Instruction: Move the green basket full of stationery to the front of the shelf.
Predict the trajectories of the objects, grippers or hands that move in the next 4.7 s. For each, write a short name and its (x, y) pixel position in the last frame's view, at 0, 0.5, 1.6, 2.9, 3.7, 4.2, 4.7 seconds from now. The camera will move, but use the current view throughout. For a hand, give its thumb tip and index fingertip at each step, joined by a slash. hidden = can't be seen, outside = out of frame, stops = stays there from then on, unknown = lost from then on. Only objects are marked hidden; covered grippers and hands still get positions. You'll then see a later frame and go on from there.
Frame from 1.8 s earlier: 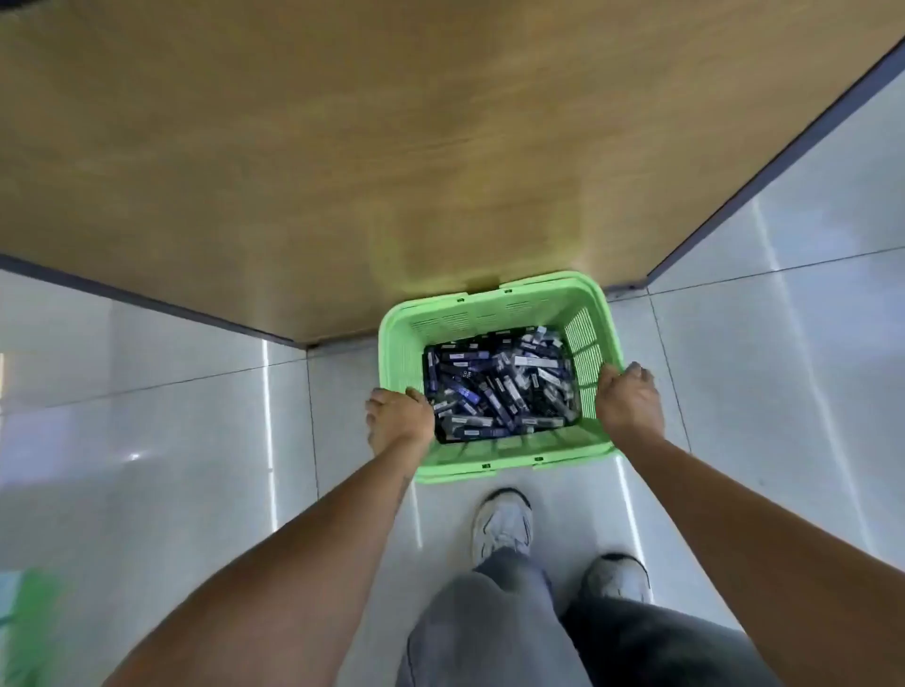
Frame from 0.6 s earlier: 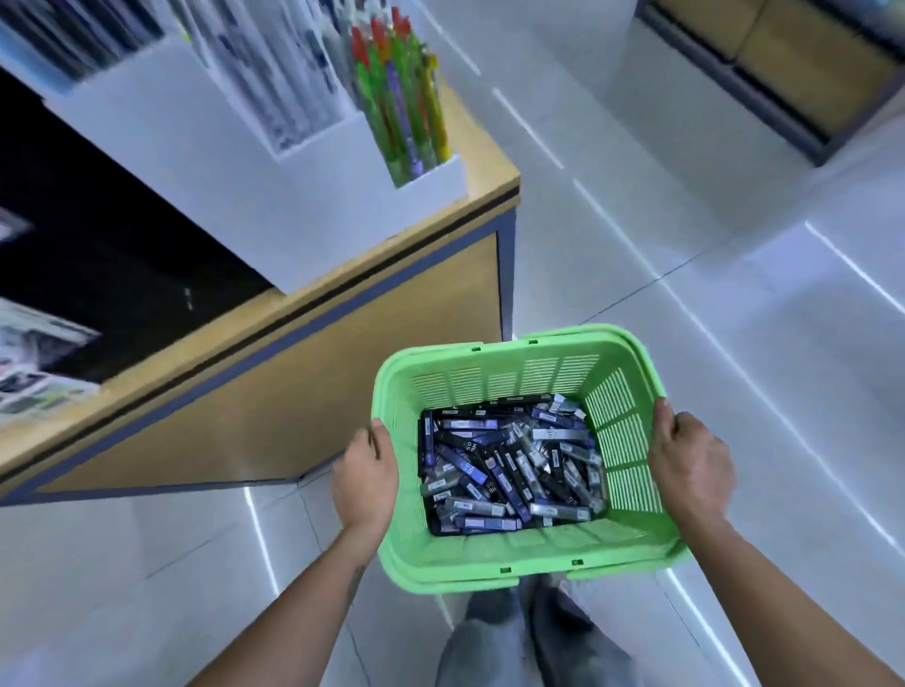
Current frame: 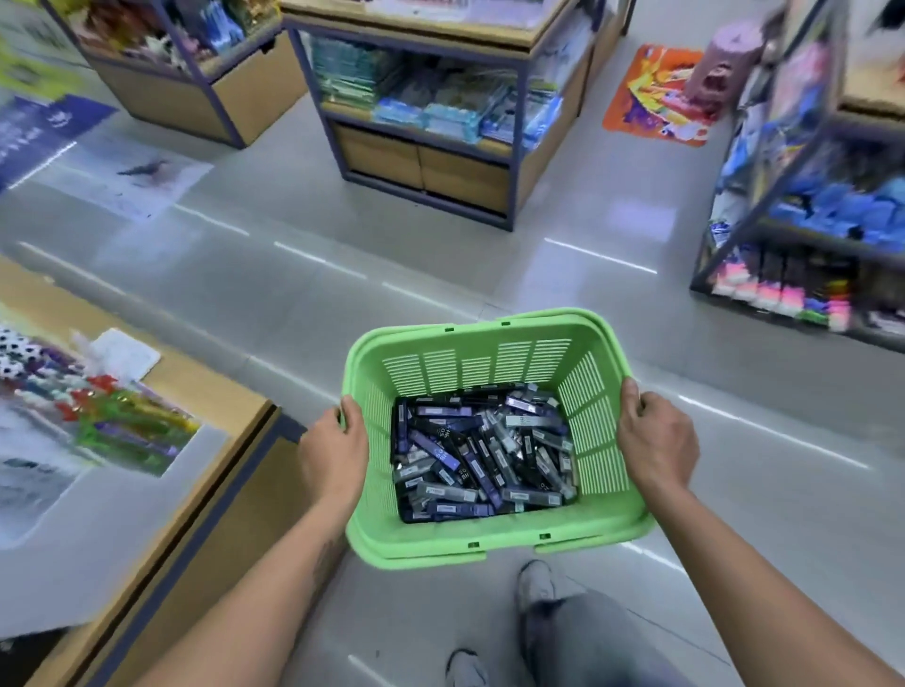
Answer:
green plastic shopping basket: (492, 441) (614, 275) (717, 7) outside outside outside outside
left hand: (345, 396)/(351, 441) (498, 215)/(495, 254) outside outside outside outside outside
right hand: (638, 379)/(636, 423) (754, 249)/(739, 294) (817, 5)/(799, 39) outside outside outside outside

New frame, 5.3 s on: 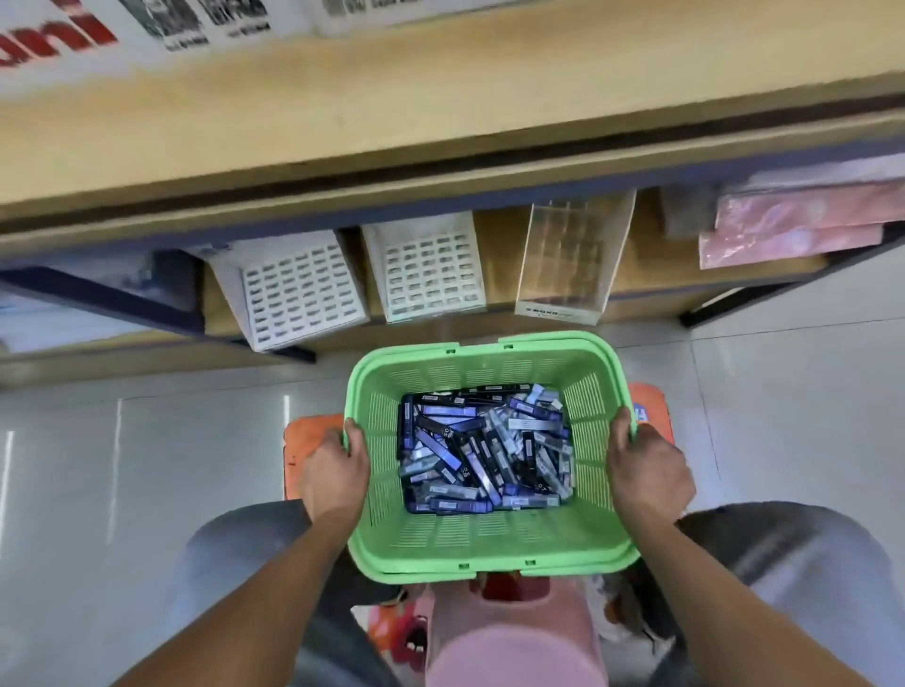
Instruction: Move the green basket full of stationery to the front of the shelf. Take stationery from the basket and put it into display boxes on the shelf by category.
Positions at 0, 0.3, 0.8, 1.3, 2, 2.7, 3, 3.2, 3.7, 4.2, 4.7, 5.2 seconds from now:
green plastic shopping basket: (489, 456) (470, 423) (462, 417) (458, 424) (465, 414) stops
bunch of pencil lead cases: hidden hidden hidden hidden hidden hidden hidden (462, 400) (466, 392) (455, 394) (449, 384) (457, 391)
left hand: (346, 420)/(350, 448) (361, 401)/(362, 421) (368, 386)/(369, 404) (370, 389)/(360, 385) (440, 424)/(434, 391) (457, 413)/(433, 388) (462, 417)/(440, 391) (468, 414)/(442, 387) (477, 405)/(455, 382) (470, 403)/(449, 381) (466, 403)/(442, 369) (464, 414)/(467, 381)
right hand: (629, 409)/(632, 449) (573, 385)/(580, 415) (554, 375)/(562, 397) (545, 380)/(556, 378) (498, 412)/(496, 381) (471, 410)/(499, 379) (472, 412)/(497, 387) (470, 413)/(490, 399) (472, 420)/(469, 403) (472, 417)/(462, 394) (470, 401)/(467, 391) (473, 392)/(468, 355)

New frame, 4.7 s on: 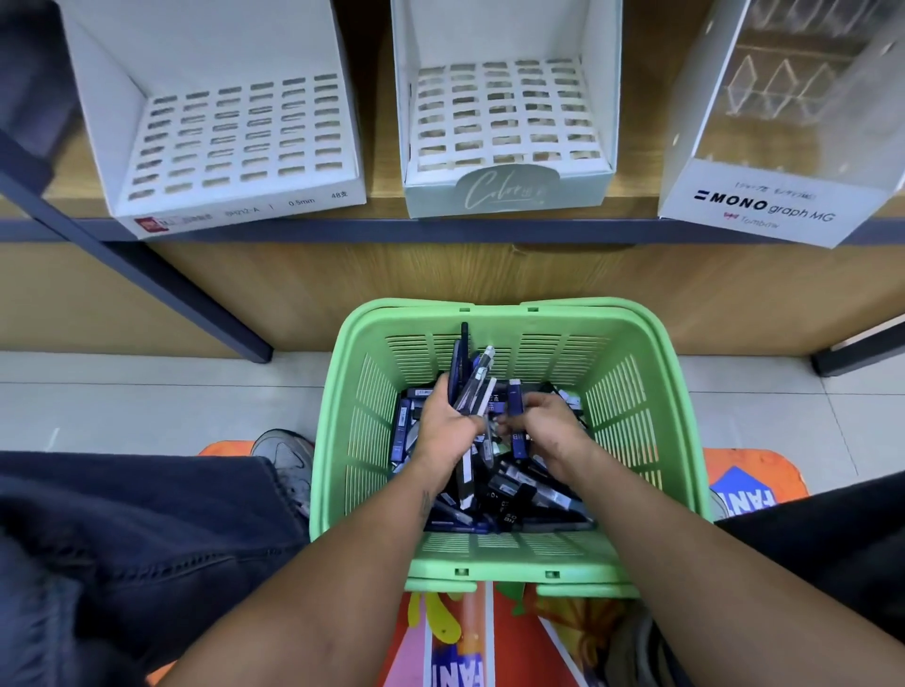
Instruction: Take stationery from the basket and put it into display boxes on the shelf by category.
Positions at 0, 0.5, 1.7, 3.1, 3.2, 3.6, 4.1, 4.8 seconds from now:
bunch of pencil lead cases: (472, 401) (490, 407) (458, 396) (483, 264) (516, 197) (656, 73) (673, 78) (648, 92)
small pale lead case: hidden hidden hidden (568, 263) (616, 183) (789, 26) (760, 33) (774, 88)
left hand: (500, 433)/(462, 378) (500, 448)/(510, 391) (480, 395)/(471, 376) (559, 301)/(558, 269) (596, 244)/(589, 212) (726, 110)/(710, 73) (735, 108)/(717, 84) (690, 127)/(681, 84)
right hand: (507, 432)/(502, 415) (518, 412)/(514, 350) (503, 476)/(479, 450) (601, 260)/(588, 222) (657, 188)/(637, 148) (811, 27)/outside (792, 9)/outside (809, 60)/(819, 23)

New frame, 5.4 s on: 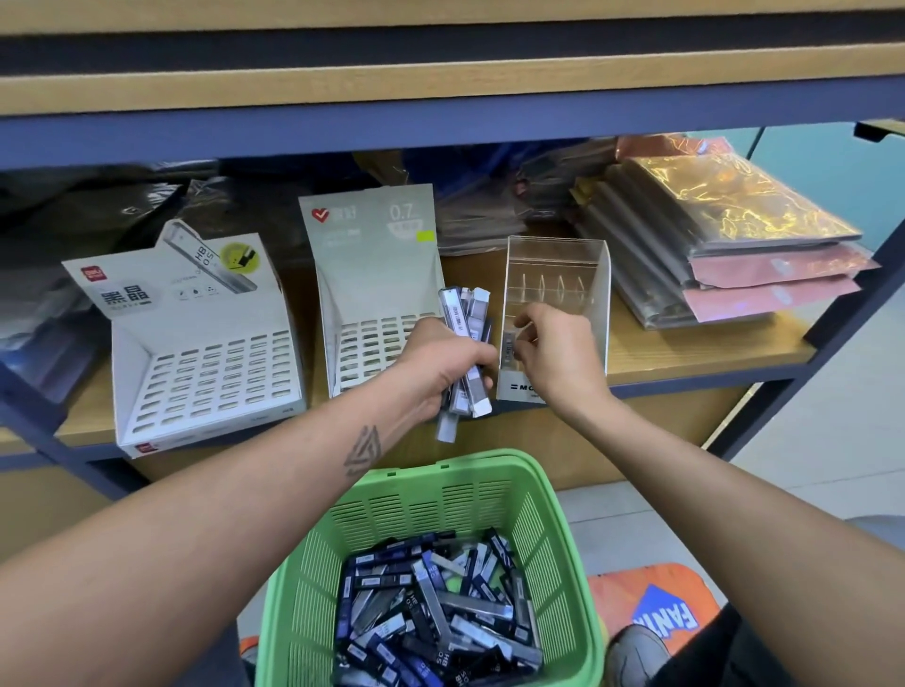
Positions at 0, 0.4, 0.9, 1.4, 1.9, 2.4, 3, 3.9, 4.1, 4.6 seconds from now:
bunch of pencil lead cases: (465, 356) (460, 349) (443, 350) (433, 336) (459, 330) (458, 335) (470, 357) (438, 350) (407, 357) (306, 372)
small black lead case: hidden (489, 320) (498, 335) (493, 339) (511, 347) (544, 333) (528, 351) (523, 344) stops
long lead case with pale blue cap: hidden hidden hidden hidden hidden hidden hidden (450, 305) (412, 307) (347, 313)
long lead case with pale pink label: hidden hidden hidden hidden hidden hidden hidden (432, 343) (402, 351) (304, 365)
left hand: (493, 372)/(483, 352) (505, 351)/(494, 337) (484, 350)/(482, 343) (464, 350)/(462, 331) (489, 348)/(487, 330) (488, 348)/(476, 330) (491, 373)/(486, 353) (467, 362)/(474, 344) (431, 367)/(437, 355) (357, 358)/(362, 355)
right hand: (526, 338)/(521, 326) (506, 318)/(496, 304) (518, 326)/(519, 319) (521, 353)/(518, 337) (493, 361)/(499, 340) (546, 325)/(550, 307) (536, 354)/(536, 340) (475, 301)/(476, 274) (426, 294)/(428, 284) (392, 284)/(388, 266)

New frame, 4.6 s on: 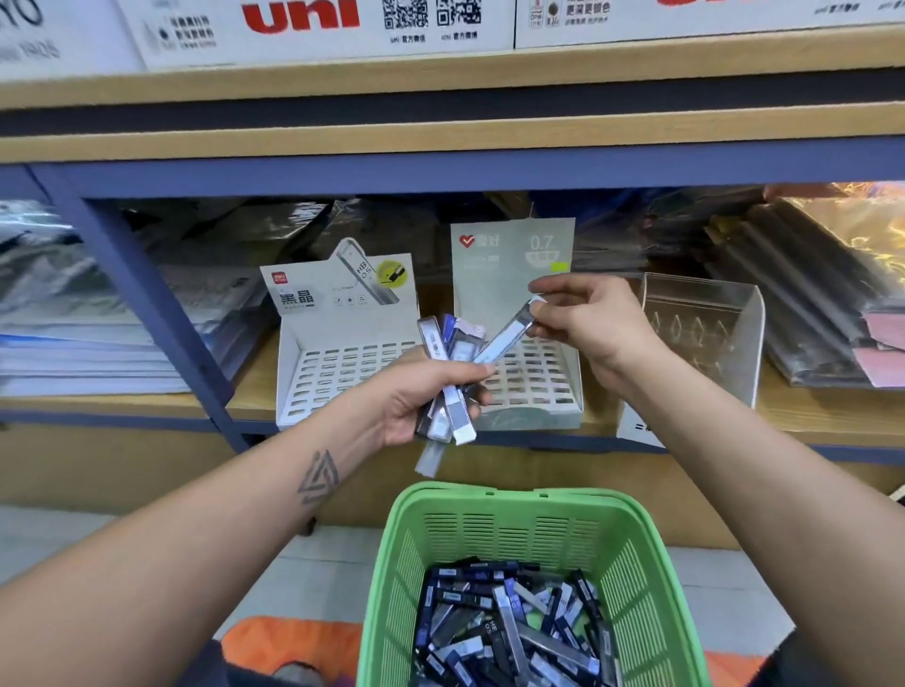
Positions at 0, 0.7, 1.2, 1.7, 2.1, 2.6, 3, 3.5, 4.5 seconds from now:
bunch of pencil lead cases: (447, 385) (416, 355) (432, 350) (434, 350) (434, 351) (425, 356) (427, 339) (410, 335) (431, 343)
long lead case with pale blue cap: (506, 337) (479, 310) (462, 315) (464, 317) (462, 324) (459, 316) stops
long lead case with pale pink label: (445, 378) (420, 348) (434, 345) (437, 346) (437, 345) (433, 330) (459, 294) (499, 317) (501, 315)
left hand: (496, 378)/(497, 376) (442, 359)/(430, 341) (462, 356)/(441, 337) (461, 355)/(442, 340) (460, 356)/(442, 340) (470, 332)/(450, 327) (483, 302)/(459, 316) (445, 335)/(426, 321) (457, 348)/(438, 334)
right hand: (530, 312)/(529, 295) (497, 279)/(501, 261) (472, 291)/(472, 277) (472, 296)/(472, 287) (480, 297)/(466, 286) (453, 357)/(468, 345) (497, 330)/(485, 311) (522, 288)/(527, 270) (512, 281)/(508, 271)

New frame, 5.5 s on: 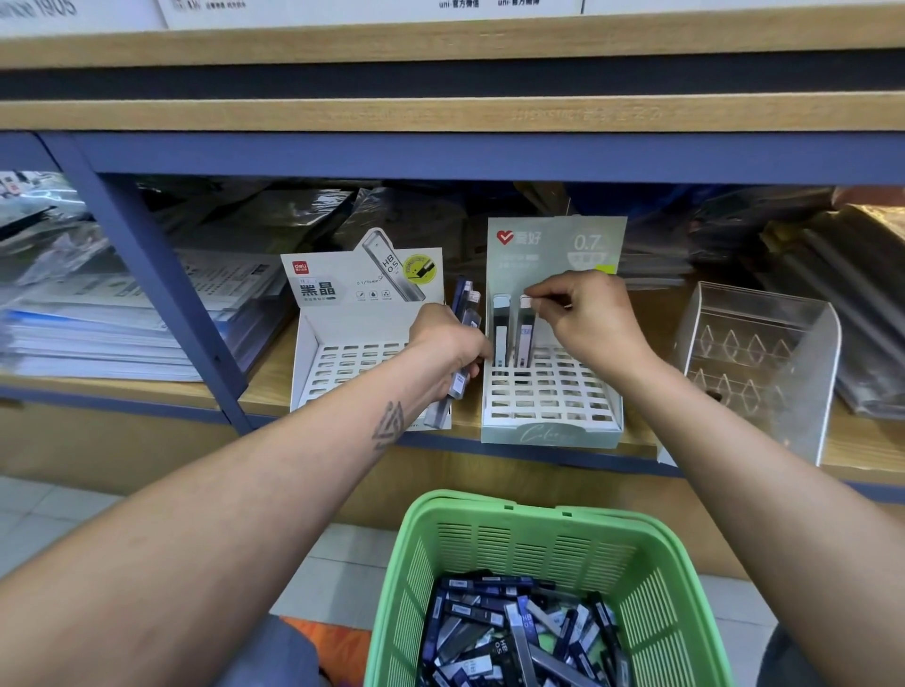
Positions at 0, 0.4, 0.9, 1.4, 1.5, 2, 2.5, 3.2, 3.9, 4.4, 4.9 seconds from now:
bunch of pencil lead cases: (461, 347) (456, 347) (486, 360) (475, 359) (459, 345) (421, 318) (352, 316) (266, 312) (282, 321) (331, 342) (443, 354)
translucent HB lead case: hidden hidden (497, 353) (524, 342) (522, 330) (491, 334) (445, 356) (301, 324) (308, 326) stops
left hand: (486, 354)/(467, 335) (486, 350)/(465, 331) (538, 376)/(534, 358) (529, 321)/(523, 345) (511, 313)/(509, 337) (471, 329)/(455, 307) (394, 325)/(388, 313) (296, 361)/(279, 349) (290, 380)/(284, 357) (387, 352)/(373, 345) (502, 318)/(483, 350)
right hand: (537, 301)/(526, 290) (539, 304)/(530, 281) (509, 316)/(523, 301) (553, 322)/(552, 310) (557, 320)/(553, 310) (507, 355)/(511, 337) (449, 352)/(438, 307) (324, 307)/(320, 299) (330, 308)/(321, 305) (383, 308)/(359, 296) (499, 298)/(496, 289)

